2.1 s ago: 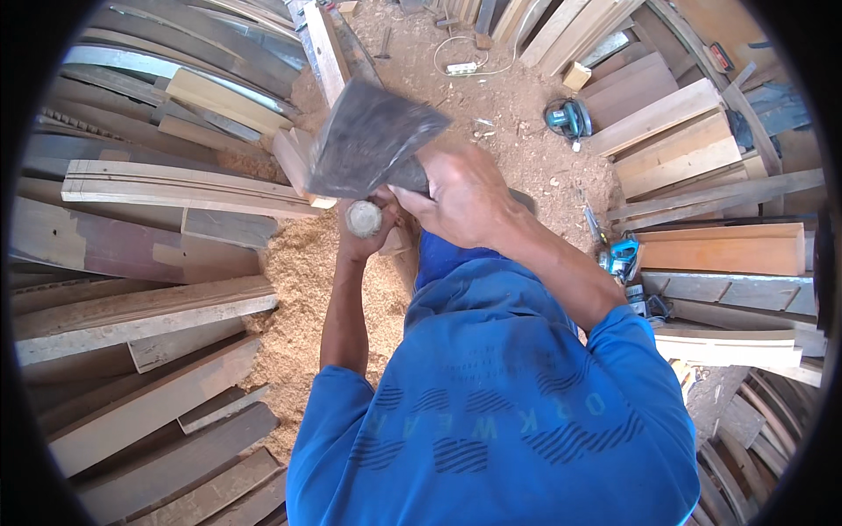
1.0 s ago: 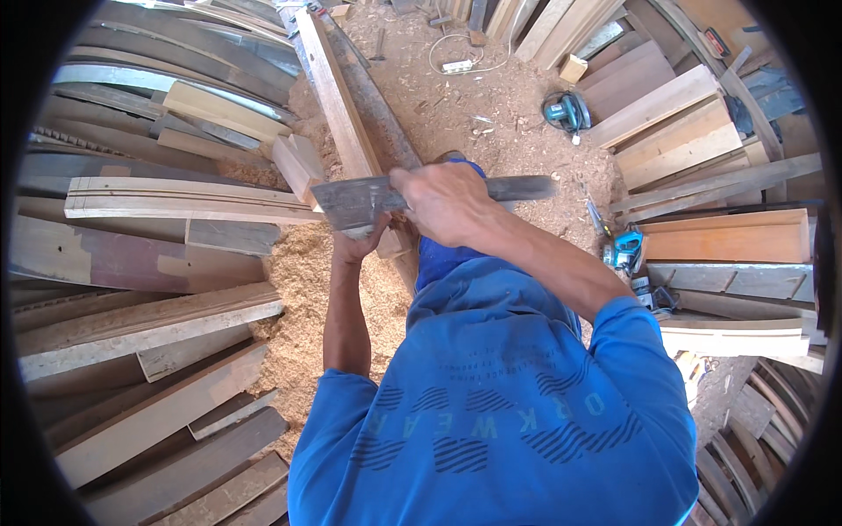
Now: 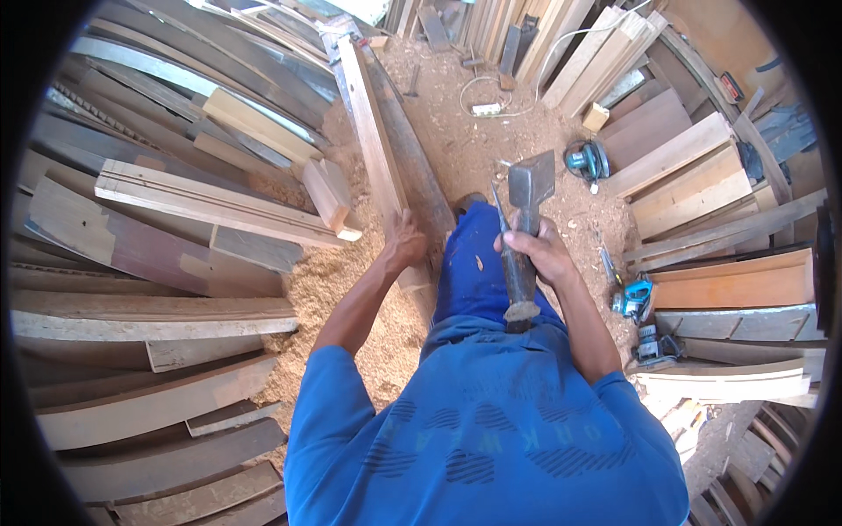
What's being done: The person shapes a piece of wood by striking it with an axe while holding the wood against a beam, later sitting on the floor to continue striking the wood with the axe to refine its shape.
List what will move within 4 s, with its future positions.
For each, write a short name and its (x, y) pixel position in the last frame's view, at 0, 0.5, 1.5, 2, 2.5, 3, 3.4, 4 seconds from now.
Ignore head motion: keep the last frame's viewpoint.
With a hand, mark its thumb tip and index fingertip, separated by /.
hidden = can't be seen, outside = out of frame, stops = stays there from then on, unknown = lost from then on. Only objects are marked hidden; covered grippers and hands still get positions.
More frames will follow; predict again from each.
axe with dark handle: (530, 208) (537, 211) (556, 218) (583, 211) (621, 179) (632, 200) (614, 205) (585, 211)
chisel with round-topped handle: (512, 263) (517, 260) (534, 258) (561, 242) (597, 220) (611, 234) (602, 241) (570, 249)
long grooved wooden plank: (378, 151) (379, 153) (369, 143) (382, 141) (450, 174) (446, 201) (443, 190) (432, 177)
left hand: (418, 251)/(420, 239) (414, 232)/(381, 217) (375, 181)/(353, 145) (411, 133)/(394, 104) (478, 171)/(471, 151) (480, 202)/(492, 189) (487, 202)/(484, 183) (469, 198)/(441, 194)
right hand: (505, 237)/(511, 231) (514, 238)/(519, 231) (537, 240)/(536, 229) (561, 227)/(551, 220) (600, 193)/(601, 187) (614, 208)/(618, 207) (598, 220)/(600, 220) (568, 224)/(572, 226)

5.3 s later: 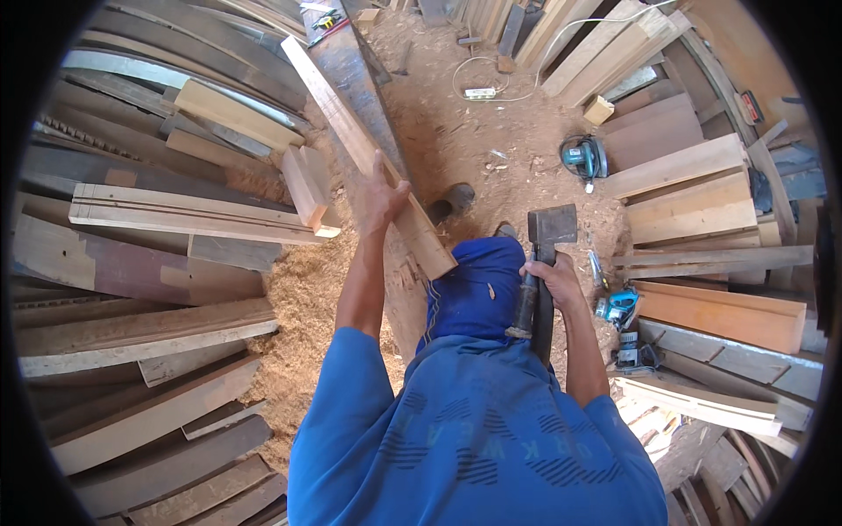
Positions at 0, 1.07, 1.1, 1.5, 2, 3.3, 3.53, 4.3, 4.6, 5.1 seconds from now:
axe with dark handle: (549, 247) (548, 256) (547, 255) (546, 253) (535, 261) (491, 269) (490, 277) (492, 277) (533, 267) (421, 200)
chisel with round-topped handle: (528, 292) (526, 298) (525, 297) (521, 302) (510, 315) (364, 207) (367, 204) (373, 217) (373, 233) (383, 237)
long grooved wooden plank: (368, 155) (361, 198) (360, 194) (362, 177) (366, 191) (326, 209) stops
left hand: (407, 182)/(377, 151) (390, 260)/(373, 221) (390, 253)/(372, 214) (386, 207)/(356, 177) (416, 273)/(373, 245) (391, 205)/(378, 194) (382, 203)/(367, 191) (400, 207)/(390, 210) (404, 228)/(391, 228) (408, 232)/(398, 229)
right hand: (529, 265)/(529, 263) (529, 267)/(529, 265) (527, 266)/(528, 264) (524, 271)/(525, 268) (512, 280)/(512, 275) (456, 282)/(460, 280) (455, 288)/(460, 282) (452, 298)/(457, 293) (459, 271)/(474, 258) (411, 249)/(428, 240)

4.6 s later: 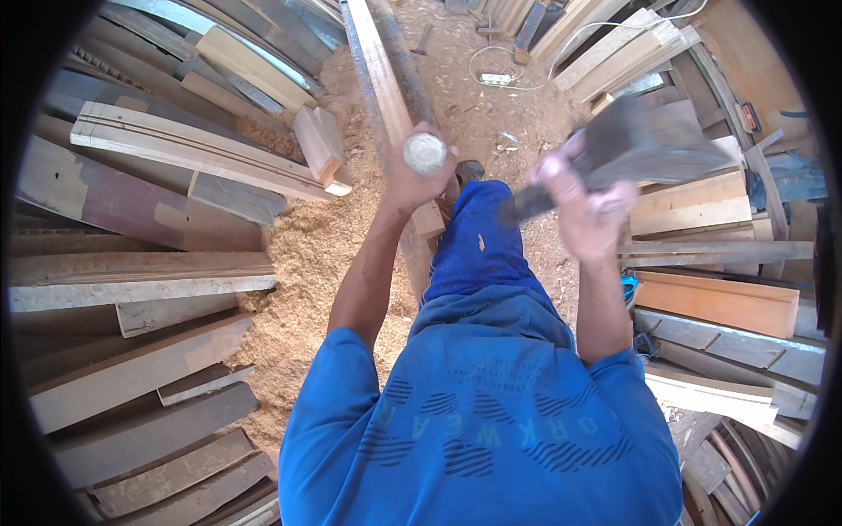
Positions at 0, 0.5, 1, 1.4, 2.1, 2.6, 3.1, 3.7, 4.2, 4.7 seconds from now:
axe with dark handle: (616, 155) (501, 106) (503, 135) (653, 127) (701, 139) (493, 109) (499, 98) (495, 100) (484, 122) (625, 104)
chisel with round-topped handle: (424, 155) (432, 162) (420, 166) (429, 140) (425, 151) (422, 166) (423, 174) (416, 178) (412, 142) (431, 138)
left hand: (457, 153)/(444, 152) (458, 159)/(449, 156) (454, 162)/(448, 139) (458, 136)/(444, 138) (454, 149)/(443, 149) (454, 164)/(444, 161) (452, 175)/(442, 171) (445, 177)/(437, 172) (445, 132)/(433, 121) (463, 137)/(454, 134)
right hand: (549, 157)/(560, 149) (487, 149)/(499, 148) (492, 178)/(497, 166) (574, 136)/(579, 130) (610, 116)/(629, 110) (493, 144)/(502, 144) (483, 142)/(498, 143) (466, 152)/(475, 127) (483, 169)/(486, 145) (567, 129)/(570, 123)

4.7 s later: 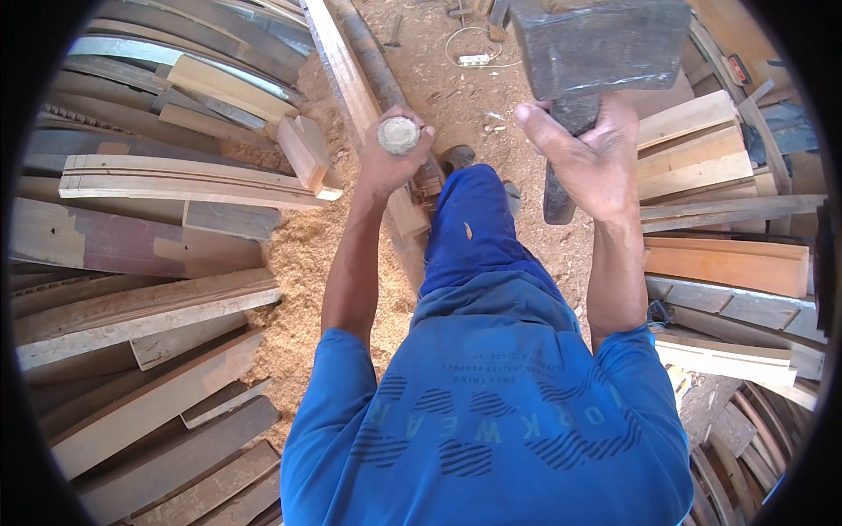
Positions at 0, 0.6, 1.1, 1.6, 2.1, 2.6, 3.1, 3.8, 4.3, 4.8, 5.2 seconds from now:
axe with dark handle: (589, 72) (439, 124) (439, 135) (564, 87) (556, 82) (453, 92) (419, 90) (426, 113) (428, 131) (428, 166) (491, 172)
chisel with round-topped handle: (399, 137) (402, 178) (389, 170) (403, 133) (393, 133) (393, 155) (362, 141) (387, 173) (381, 183) (386, 195) (374, 155)
left hand: (432, 130)/(422, 129) (429, 169)/(426, 160) (425, 148)/(411, 133) (435, 126)/(427, 123) (425, 122)/(419, 121) (422, 148)/(417, 135) (400, 139)/(397, 125) (412, 167)/(407, 148) (409, 174)/(404, 160) (412, 171)/(404, 154) (401, 127)/(391, 129)
right hand: (527, 111)/(531, 102) (454, 163)/(472, 161) (459, 184)/(457, 157) (522, 125)/(525, 105) (518, 124)/(520, 103) (463, 133)/(472, 119) (436, 147)/(441, 114) (446, 159)/(452, 130) (428, 155)/(435, 130) (450, 187)/(447, 162) (460, 203)/(460, 188)

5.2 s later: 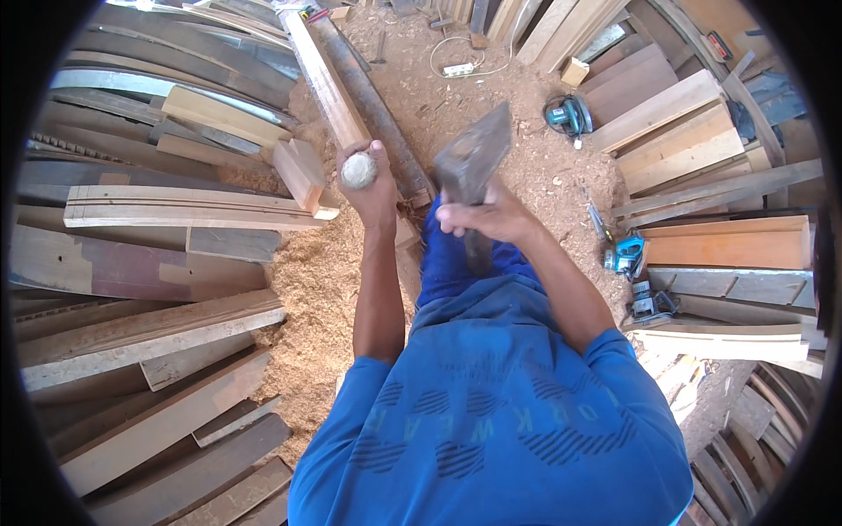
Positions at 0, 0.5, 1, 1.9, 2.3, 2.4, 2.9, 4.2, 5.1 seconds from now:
axe with dark handle: (471, 178) (528, 172) (514, 170) (529, 169) (514, 162) (510, 158) (507, 157) (474, 172) (481, 122)
chisel with round-topped handle: (360, 171) (496, 211) (484, 227) (499, 222) (488, 216) (485, 214) (481, 210) (344, 170) (368, 187)
long grooved wooden plank: (350, 129) (350, 129) (355, 139) (352, 153) (364, 151) (366, 142) (359, 133) (337, 132) (337, 132)
left hand: (385, 143)/(375, 145) (464, 213)/(453, 176) (415, 226)/(407, 216) (381, 247)/(375, 226) (391, 236)/(378, 211) (391, 224)/(375, 201) (415, 240)/(406, 207) (365, 153)/(354, 156) (392, 181)/(385, 175)
right hand: (443, 210)/(443, 196) (492, 197)/(501, 185) (477, 206)/(490, 191) (493, 200)/(505, 190) (482, 195)/(494, 186) (477, 193)/(488, 185) (476, 188)/(487, 184) (451, 203)/(456, 199) (399, 169)/(412, 170)

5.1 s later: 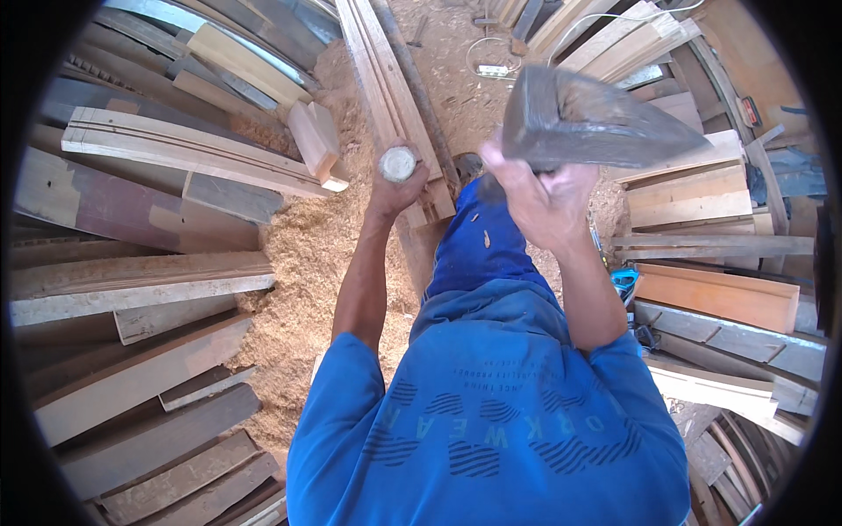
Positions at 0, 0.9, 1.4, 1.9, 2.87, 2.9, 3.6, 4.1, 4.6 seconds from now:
axe with dark handle: (566, 131) (521, 76) (439, 135) (543, 186) (528, 185) (528, 185) (467, 146) (515, 202) (531, 194)
chisel with round-topped handle: (399, 166) (389, 165) (369, 206) (354, 238) (360, 148) (363, 147) (412, 169) (396, 193) (351, 211)
left hand: (425, 165)/(420, 157) (417, 159)/(410, 154) (432, 155)/(434, 133) (387, 225)/(392, 205) (396, 144)/(392, 136) (399, 139)/(395, 132) (445, 160)/(441, 147) (437, 186)/(435, 172) (384, 199)/(382, 189)
right hand: (473, 155)/(479, 159) (469, 120)/(470, 99) (437, 183)/(435, 149) (498, 197)/(510, 199) (487, 212)/(495, 206) (486, 211)/(494, 205) (479, 167)/(483, 152) (465, 215)/(479, 209) (480, 208)/(493, 200)

